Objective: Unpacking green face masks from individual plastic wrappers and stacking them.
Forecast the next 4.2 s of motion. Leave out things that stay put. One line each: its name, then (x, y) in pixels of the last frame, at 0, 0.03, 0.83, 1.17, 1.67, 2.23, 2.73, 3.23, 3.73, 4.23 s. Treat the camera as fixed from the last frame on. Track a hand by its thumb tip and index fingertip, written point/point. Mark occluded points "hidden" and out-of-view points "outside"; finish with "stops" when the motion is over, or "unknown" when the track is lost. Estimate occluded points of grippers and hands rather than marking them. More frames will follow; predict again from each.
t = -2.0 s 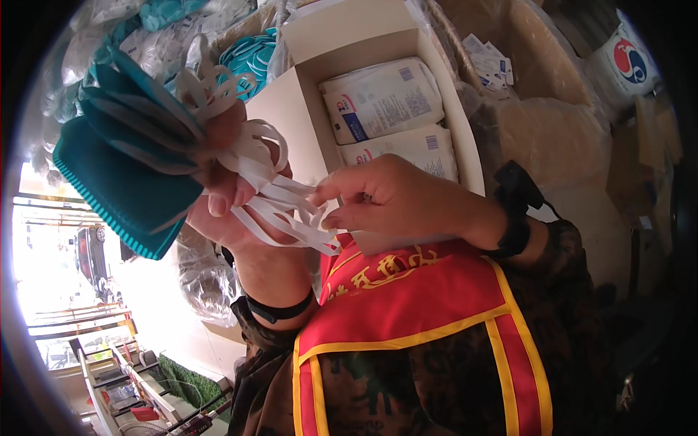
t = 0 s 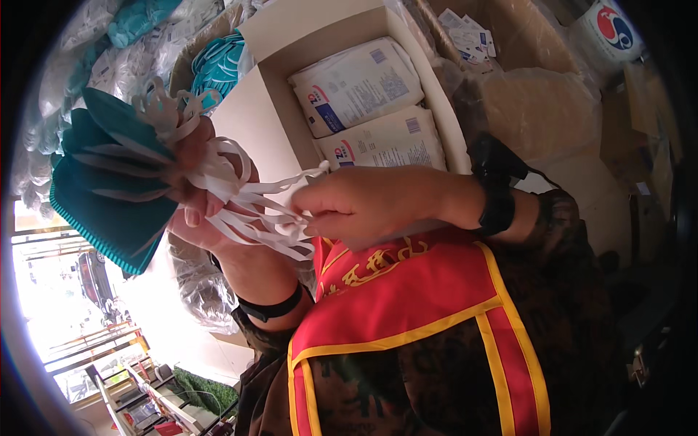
stack of teal face masks: (115, 178) (113, 188) (96, 206) (323, 256) (322, 289) (202, 217) (226, 224) (298, 213) (389, 142) (383, 60)
left hand: (153, 178)/(164, 127) (152, 179)/(164, 129) (134, 199)/(136, 154) (296, 246)/(286, 198) (296, 281)/(278, 252) (206, 233)/(207, 215) (246, 198)/(260, 173) (258, 188)/(274, 170) (313, 171)/(305, 145) (294, 187)/(254, 134)
right hand: (314, 229)/(302, 223) (315, 235)/(309, 231) (335, 231)/(352, 253) (373, 193)/(392, 198) (497, 271)/(515, 255) (571, 168)/(564, 171) (561, 195)/(556, 192) (420, 229)/(387, 133) (443, 178)/(413, 109) (399, 27)/(375, 7)

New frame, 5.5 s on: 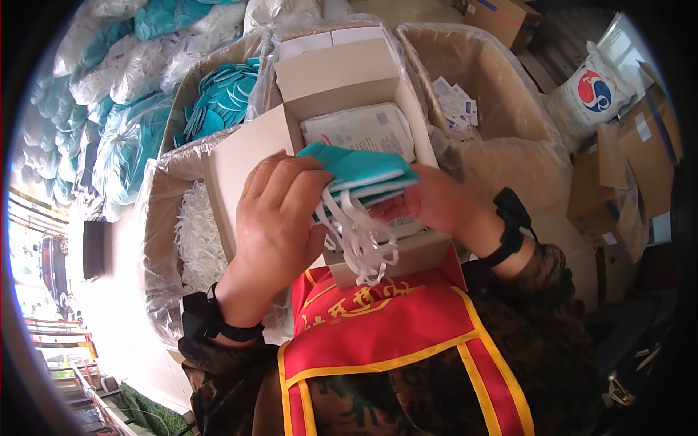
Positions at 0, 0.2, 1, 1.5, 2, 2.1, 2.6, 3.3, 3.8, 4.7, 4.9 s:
stack of teal face masks: (354, 174) (350, 176) (374, 301) (327, 186) (348, 222) (424, 220) (370, 318) (310, 182) (345, 184) (314, 239) (339, 198)
bunch of white elastic ear loops: hidden hidden (459, 377) (385, 195) (397, 251) (379, 317) (496, 373) (375, 186) (403, 203) (518, 207) (476, 170)
left hand: (311, 215)/(325, 179) (317, 216)/(321, 183) (342, 333)/(346, 323) (306, 239)/(308, 214) (344, 254)/(347, 218) (367, 279)/(378, 243) (335, 356)/(333, 351) (303, 222)/(283, 211) (345, 235)/(329, 201) (321, 281)/(311, 257) (337, 236)/(309, 208)
right hand: (395, 159)/(365, 184) (386, 216)/(366, 220) (474, 396)/(461, 383) (383, 201)/(369, 202) (388, 284)/(393, 267) (388, 327)/(397, 310) (500, 402)/(501, 371) (368, 205)/(357, 197) (397, 235)/(386, 208) (509, 228)/(496, 207) (485, 188)/(464, 172)

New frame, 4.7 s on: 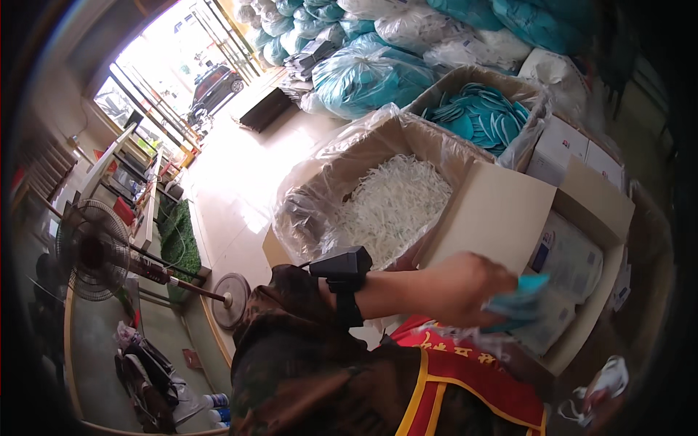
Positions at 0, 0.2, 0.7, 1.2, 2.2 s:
stack of teal face masks: (517, 302) (562, 296) (577, 308) (590, 289) (559, 279)
bunch of white elastic ear loops: (600, 389) (600, 345) (609, 330) (619, 309) (541, 340)
left hand: (492, 330)/(503, 310) (541, 316)/(541, 283) (569, 308)/(579, 279) (556, 309)/(559, 277) (532, 274)/(553, 272)
right hand: (585, 397)/(591, 378) (594, 362)/(593, 339) (569, 335)/(595, 299) (597, 318)/(605, 281) (534, 360)/(531, 330)

